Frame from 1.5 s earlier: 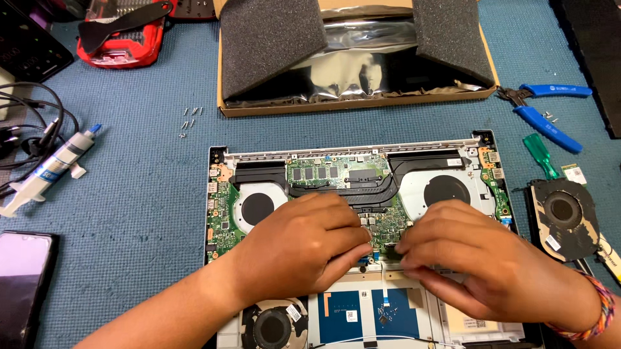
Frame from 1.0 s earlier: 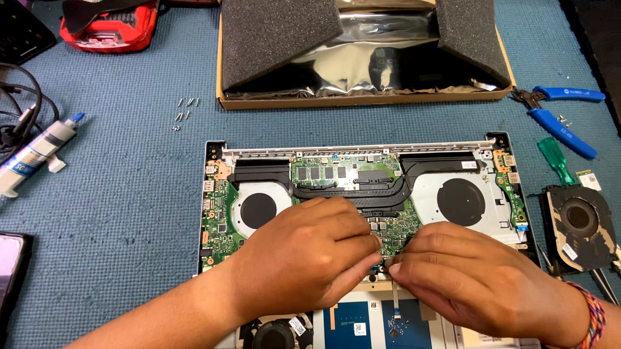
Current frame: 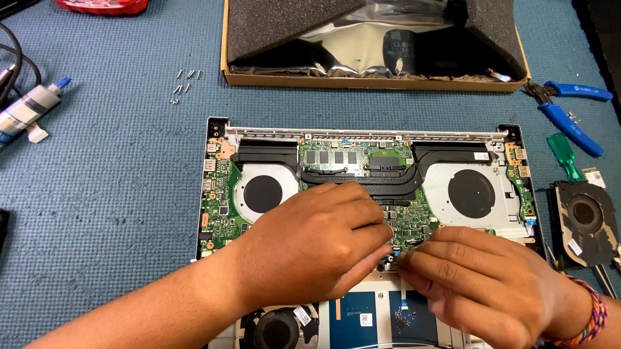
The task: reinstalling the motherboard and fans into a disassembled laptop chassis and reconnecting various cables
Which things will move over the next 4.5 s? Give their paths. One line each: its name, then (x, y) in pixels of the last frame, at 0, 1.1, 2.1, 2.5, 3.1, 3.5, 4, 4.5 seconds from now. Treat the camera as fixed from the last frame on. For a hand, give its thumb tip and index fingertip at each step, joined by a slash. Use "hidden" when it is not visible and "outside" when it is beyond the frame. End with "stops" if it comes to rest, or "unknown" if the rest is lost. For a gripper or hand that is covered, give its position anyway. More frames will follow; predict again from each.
left hand: (391, 249)/(373, 242) (387, 245)/(367, 242) (382, 250)/(367, 247) (378, 249)/(371, 249) (373, 246)/(362, 249) (373, 248)/(368, 248) (373, 257)/(363, 261) (379, 243)/(383, 240)
right hand: (424, 296)/(436, 290) (422, 303)/(419, 278) (435, 304)/(415, 276) (431, 298)/(423, 282) (421, 331)/(421, 292) (409, 283)/(417, 267) (435, 258)/(452, 249) (429, 258)/(432, 221)

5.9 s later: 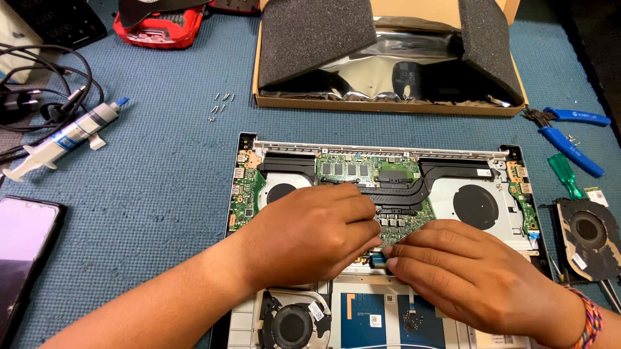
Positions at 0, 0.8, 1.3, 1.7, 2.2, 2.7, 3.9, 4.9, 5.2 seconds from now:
left hand: (379, 238)/(358, 236) (381, 244)/(356, 243) (371, 253)/(347, 264) (369, 267)/(347, 272) (370, 271)/(347, 281) (377, 290)/(364, 279) (355, 294)/(378, 264) (348, 292)/(369, 270) (341, 295)/(369, 274)
right hand: (403, 287)/(391, 261) (389, 276)/(384, 252) (393, 290)/(386, 257) (402, 295)/(393, 271) (401, 291)/(386, 258) (408, 274)/(414, 242) (420, 304)/(390, 270) (419, 307)/(391, 263) (440, 280)/(428, 280)

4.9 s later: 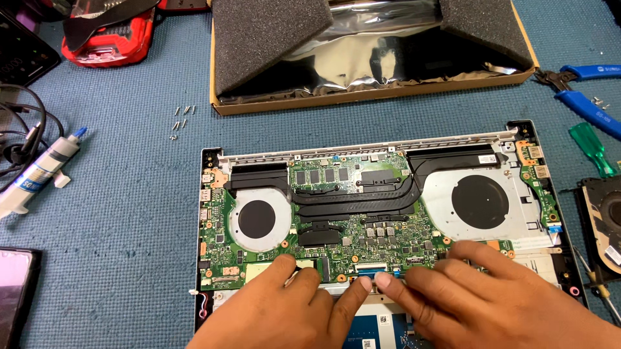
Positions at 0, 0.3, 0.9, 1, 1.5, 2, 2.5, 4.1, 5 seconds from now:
left hand: (338, 310)/(360, 283) (332, 312)/(363, 285) (335, 309)/(362, 284) (334, 308)/(362, 286) (337, 308)/(361, 284) (339, 302)/(362, 282) (324, 317)/(345, 274) (260, 226)/(286, 252) (296, 220)/(301, 205)
right hand: (418, 322)/(381, 276) (436, 294)/(423, 295) (429, 334)/(438, 319) (430, 331)/(437, 317) (433, 339)/(435, 318) (422, 332)/(422, 306) (425, 336)/(421, 303) outside outside

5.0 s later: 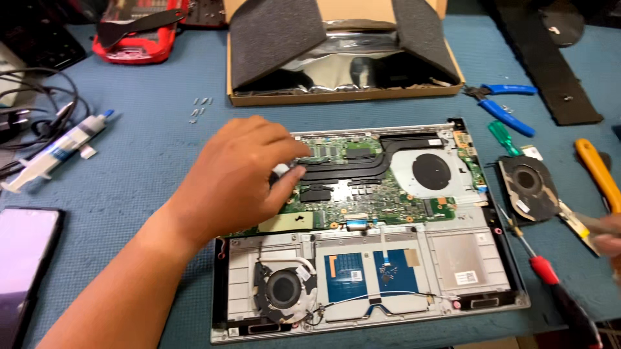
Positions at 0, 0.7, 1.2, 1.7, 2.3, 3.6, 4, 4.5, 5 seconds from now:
metal tweezers: (588, 223) (379, 223) (376, 216) (375, 212) (379, 215) (380, 228) (380, 234) (387, 215) (387, 206)
wide ribbon cable with blue end: (356, 225) (356, 225) (358, 223) (358, 222) (359, 225) (361, 236) (361, 242) (362, 229) (363, 224)
left hand: (302, 172)/(306, 163) (307, 219)/(299, 222) (302, 216)/(302, 224) (303, 232)/(322, 218) (321, 222)/(328, 217) (335, 233)/(347, 223) (332, 238)/(348, 222) (333, 254)/(349, 224) (343, 252)/(344, 230)
right hand: (538, 261)/(543, 214) (415, 242)/(390, 225) (408, 233)/(389, 217) (402, 235)/(389, 219) (414, 232)/(393, 217) (407, 262)/(382, 233) (404, 269)/(386, 238) (417, 241)/(396, 221) (410, 225)/(394, 215)

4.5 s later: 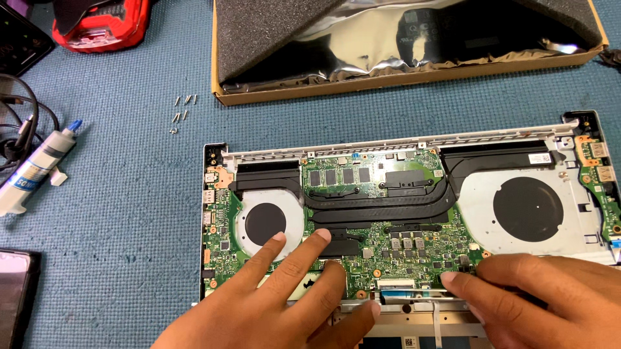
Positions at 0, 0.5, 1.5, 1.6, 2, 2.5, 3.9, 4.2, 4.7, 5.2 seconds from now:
metal tweezers: (437, 294) (438, 292) (439, 291) (441, 289) (442, 290) hidden outside outside outside hidden
wide ribbon cable with blue end: (396, 295) (396, 297) (395, 299) (396, 300) (397, 304) hidden (408, 327) stops
left hand: (350, 337)/(374, 294) (365, 335)/(367, 301) (366, 331)/(366, 303) (363, 340)/(364, 305) (364, 348)/(365, 304) (344, 323)/(361, 294) (337, 330)/(365, 292) (333, 316)/(368, 281) (123, 169)/(184, 141) (184, 199)/(217, 205)
right hand: (481, 302)/(450, 271) (472, 284)/(448, 267) (480, 294)/(447, 267) (481, 294)/(446, 266) (480, 293)/(446, 268) outside/(431, 332) outside outside outside outside

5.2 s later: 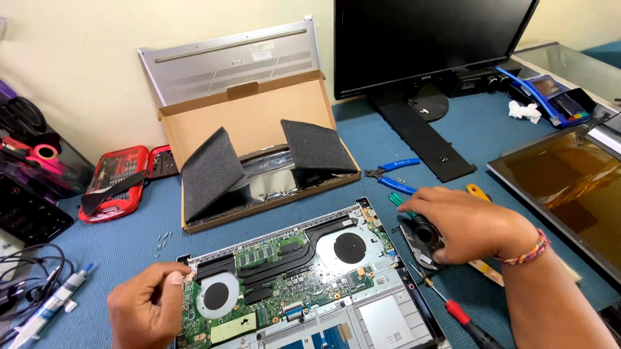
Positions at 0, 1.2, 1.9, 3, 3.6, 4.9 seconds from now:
black cooling fan with worn foil patches: (424, 238) (358, 249) (354, 252) (360, 253) (360, 254) (349, 251)
left hand: (171, 276)/(188, 279) (297, 273)/(290, 260) (302, 262)/(293, 233) (219, 279)/(231, 261) (215, 280)/(232, 256) (209, 281)/(214, 275)
right hand: (438, 258)/(401, 212) (337, 269)/(369, 229) (339, 275)/(366, 230) (362, 291)/(359, 227) (366, 284)/(359, 225) (356, 279)/(357, 229)

